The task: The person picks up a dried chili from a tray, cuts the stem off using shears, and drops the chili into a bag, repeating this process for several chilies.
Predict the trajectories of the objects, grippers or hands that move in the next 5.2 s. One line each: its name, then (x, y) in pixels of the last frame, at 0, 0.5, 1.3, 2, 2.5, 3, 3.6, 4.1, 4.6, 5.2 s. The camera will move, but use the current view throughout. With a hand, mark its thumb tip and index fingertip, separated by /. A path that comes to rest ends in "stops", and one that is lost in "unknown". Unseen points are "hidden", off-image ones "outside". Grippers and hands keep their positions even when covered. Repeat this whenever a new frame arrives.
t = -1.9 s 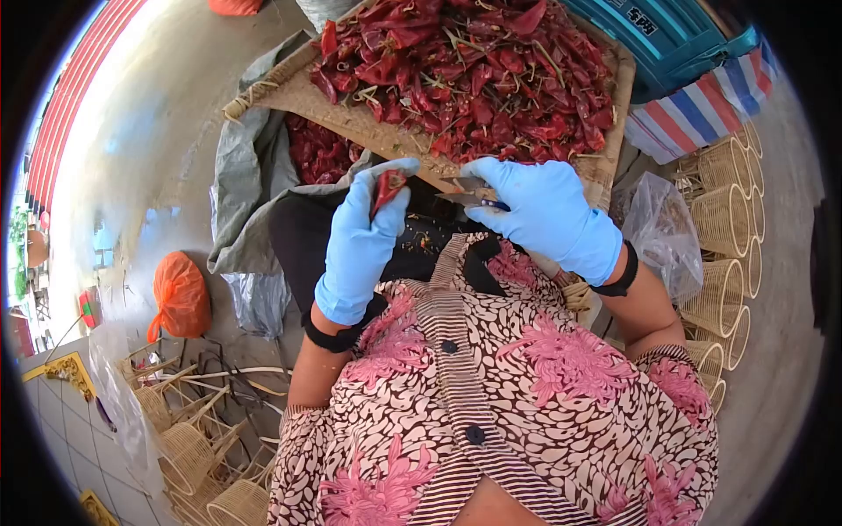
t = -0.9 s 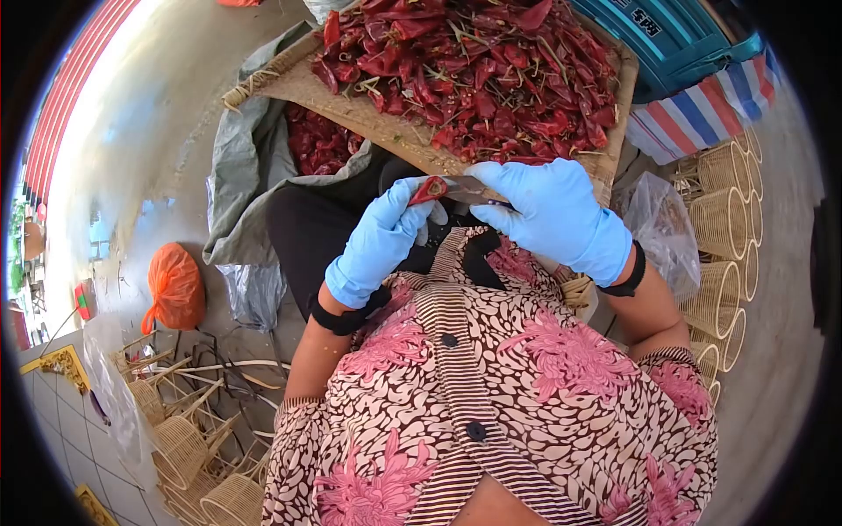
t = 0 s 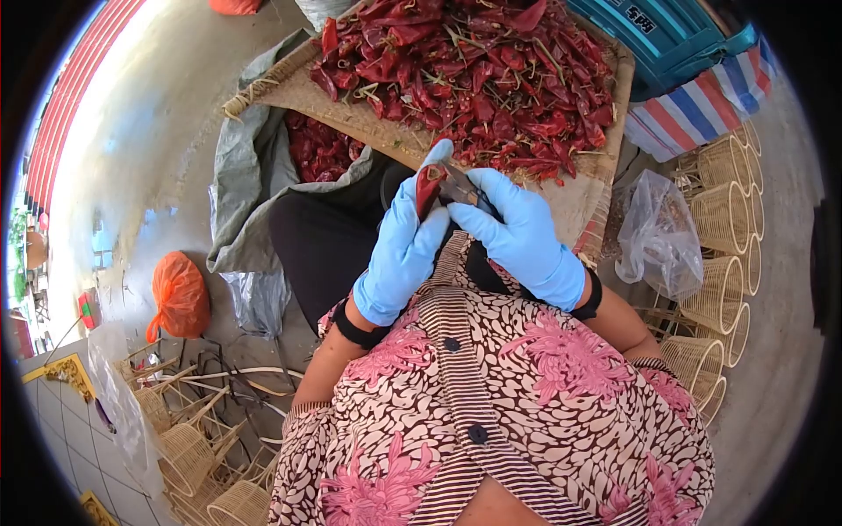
small metal shears: (467, 192) (473, 198) (494, 215) (482, 218) (489, 217) (487, 220) (486, 210) (487, 220) (478, 223) (464, 206)
dried red chili: (428, 187) (434, 191) (421, 194) (443, 216) (448, 214) (453, 220) (452, 208) (453, 217) (453, 225) (445, 233)
left hand: (440, 192)/(445, 150) (455, 216)/(435, 150) (425, 206)/(434, 188) (444, 229)/(454, 212) (453, 230)/(459, 213) (456, 230)/(458, 213) (451, 220)/(460, 213) (450, 226)/(458, 213) (447, 231)/(458, 220) (438, 227)/(455, 229)
right hand: (452, 213)/(461, 178) (458, 217)/(468, 175) (481, 241)/(484, 193) (476, 238)/(467, 189) (476, 235)/(475, 186) (475, 240)/(474, 202) (472, 230)/(471, 193) (474, 243)/(468, 202) (473, 245)/(469, 221) (478, 206)/(458, 224)

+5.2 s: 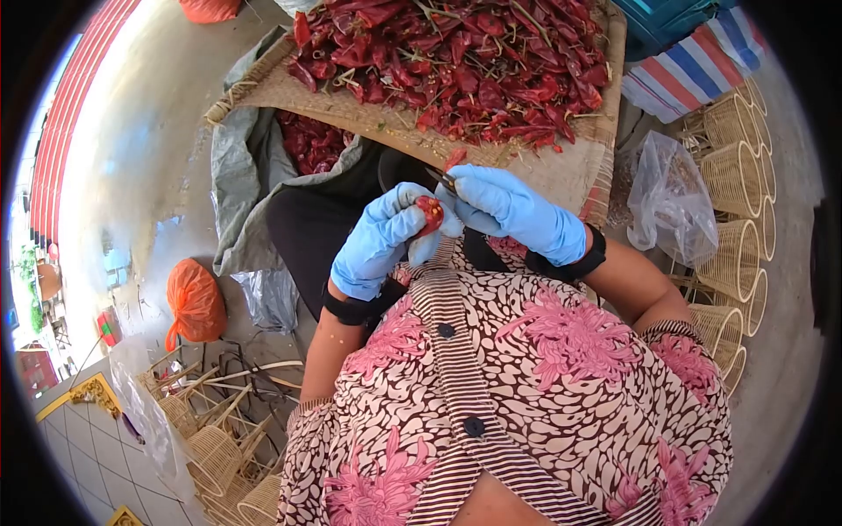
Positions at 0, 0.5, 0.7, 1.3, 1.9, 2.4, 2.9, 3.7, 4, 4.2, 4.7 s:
small metal shears: (446, 183) (467, 166) (480, 80) (502, 96) (489, 125) (486, 120) (464, 135) (489, 128) (444, 218) (435, 199) (506, 172)
dried red chili: hidden hidden hidden (487, 117) (449, 161) (442, 168) (414, 155) (382, 193) hidden hidden hidden
left hand: (418, 208)/(438, 208) (307, 162)/(278, 147) (342, 142)/(315, 122) (467, 131)/(478, 72) (454, 173)/(453, 145) (446, 174)/(445, 157) (424, 159)/(430, 137) (372, 153)/(396, 167) (296, 146)/(274, 127) (374, 153)/(360, 122) (440, 157)/(440, 145)
right hand: (460, 181)/(442, 202) (459, 178)/(468, 157) (476, 97)/(490, 90) (491, 102)/(516, 120) (459, 131)/(457, 147) (464, 129)/(472, 167) (436, 140)/(431, 156) (458, 141)/(459, 178) (443, 226)/(455, 213) (440, 209)/(444, 195) (490, 179)/(499, 162)

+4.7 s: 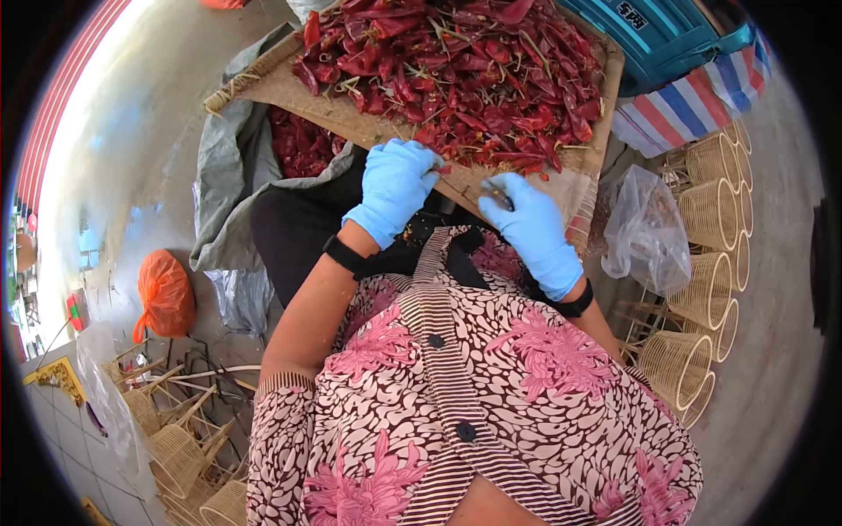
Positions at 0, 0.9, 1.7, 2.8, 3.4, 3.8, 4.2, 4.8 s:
small metal shears: (497, 195) (538, 149) (558, 132) (533, 156) (544, 144) (529, 149) (565, 145) (543, 147)
dried red chili: hidden hidden hidden hidden (507, 146) (493, 163) (478, 155) (474, 157)
left hand: (434, 174)/(436, 162) (345, 158)/(341, 133) (458, 179)/(459, 145) (389, 168)/(383, 135) (484, 159)/(501, 97) (478, 168)/(488, 149) (461, 156)/(485, 162) (455, 157)/(473, 161)
right hand: (482, 200)/(492, 184) (539, 157)/(541, 147) (534, 133)/(530, 130) (544, 169)/(540, 151) (527, 149)/(540, 168) (518, 155)/(507, 182) (536, 146)/(513, 144) (503, 151)/(509, 152)

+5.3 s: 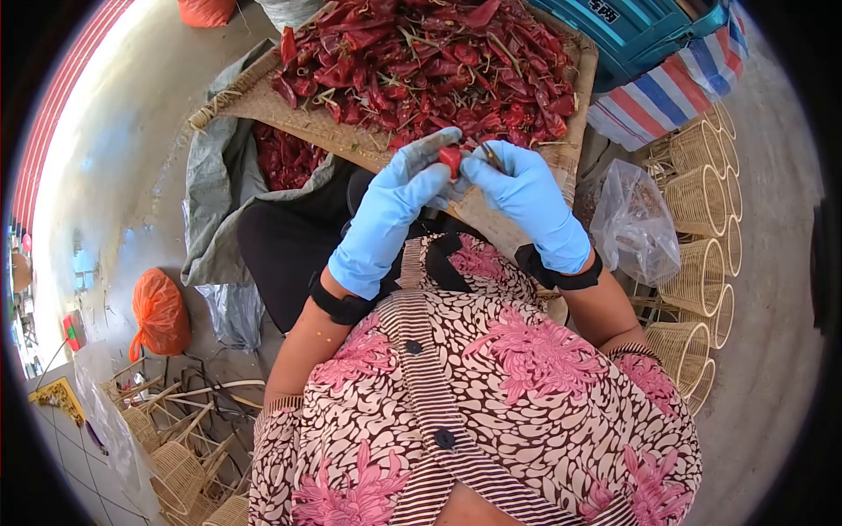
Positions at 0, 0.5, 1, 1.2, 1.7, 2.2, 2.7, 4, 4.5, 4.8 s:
small metal shears: (492, 158) (474, 169) (480, 164) (466, 179) (466, 158) (446, 192) (458, 155) (407, 166) (375, 190) (372, 206)
dried red chili: (450, 160) (430, 188) (433, 178) (428, 177) (413, 177) (419, 177) (407, 166) (271, 144) hidden hidden
left hand: (438, 160)/(454, 142) (427, 165)/(440, 160) (427, 171)/(435, 162) (429, 175)/(433, 169) (398, 168)/(415, 161) (410, 169)/(421, 164) (417, 166)/(422, 165) (273, 142)/(274, 133) (268, 139)/(246, 124) (317, 97)/(300, 79)
right hand: (462, 163)/(463, 171) (445, 178)/(448, 186) (453, 173)/(451, 183) (439, 189)/(440, 189) (448, 176)/(449, 202) (423, 200)/(434, 178) (436, 159)/(418, 165) (395, 176)/(407, 189) (382, 198)/(388, 189) (368, 213)/(378, 203)

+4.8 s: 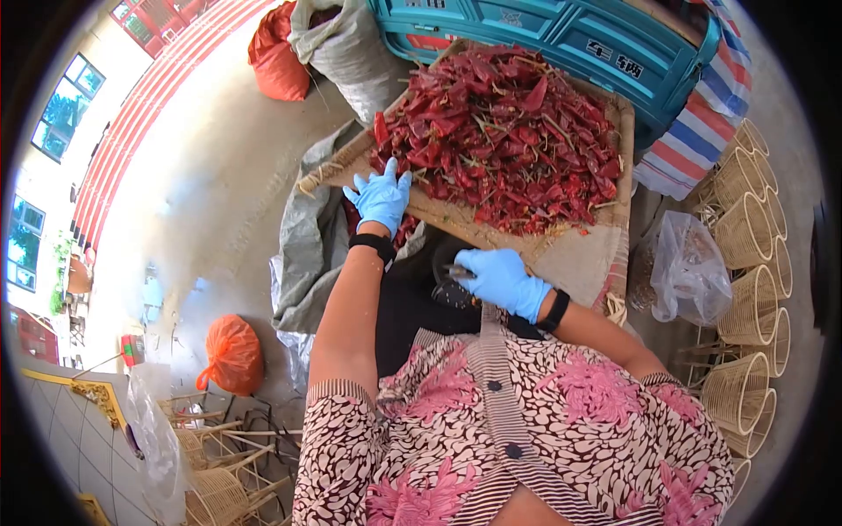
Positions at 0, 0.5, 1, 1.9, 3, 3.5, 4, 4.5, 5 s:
small metal shears: (459, 272) (487, 234) (528, 211) (519, 215) (479, 259) (501, 224) (530, 200) (516, 211) (515, 219)
dried red chili: hidden hidden (484, 223) (490, 239) hidden hidden hidden hidden hidden
dried red chili: hidden hidden hidden hidden hidden hidden (487, 209) (483, 225) (489, 235)
left hand: (407, 177)/(390, 160) (421, 204)/(405, 166) (440, 227)/(460, 219) (496, 251)/(500, 245) (429, 192)/(423, 171) (444, 177)/(444, 161) (476, 220)/(486, 210) (498, 236)/(476, 179) (494, 243)/(492, 242)
right hand: (456, 278)/(464, 269) (471, 234)/(468, 235) (534, 192)/(496, 179) (494, 212)/(492, 225) (493, 265)/(483, 250) (495, 222)/(485, 211) (513, 199)/(502, 193) (496, 215)/(496, 203) (492, 223)/(494, 223)

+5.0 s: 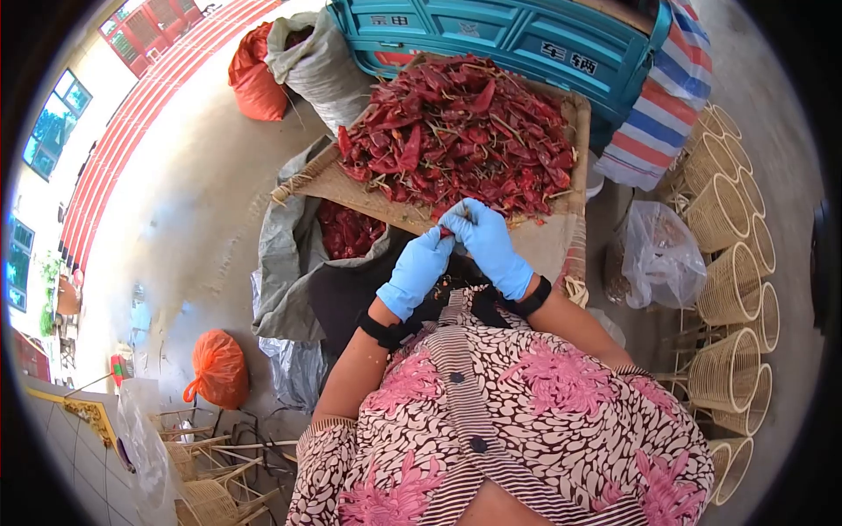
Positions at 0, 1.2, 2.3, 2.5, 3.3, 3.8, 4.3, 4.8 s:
small metal shears: (467, 214) (467, 231) (433, 251) (428, 264) (454, 220) (445, 201) (454, 223) (453, 229)
dried red chili: hidden hidden hidden hidden hidden (421, 214) (424, 227) (432, 251)
left hand: (451, 240)/(450, 240) (443, 241)/(434, 225) (349, 244)/(343, 236) (336, 233)/(321, 211) (371, 199)/(373, 175) (412, 223)/(413, 193) (431, 237)/(423, 216) (429, 260)/(437, 248)
right hand: (445, 219)/(448, 220) (446, 224)/(446, 215) (423, 258)/(426, 249) (429, 270)/(419, 251) (433, 221)/(430, 205) (428, 204)/(424, 192) (437, 225)/(435, 209) (431, 236)/(428, 237)

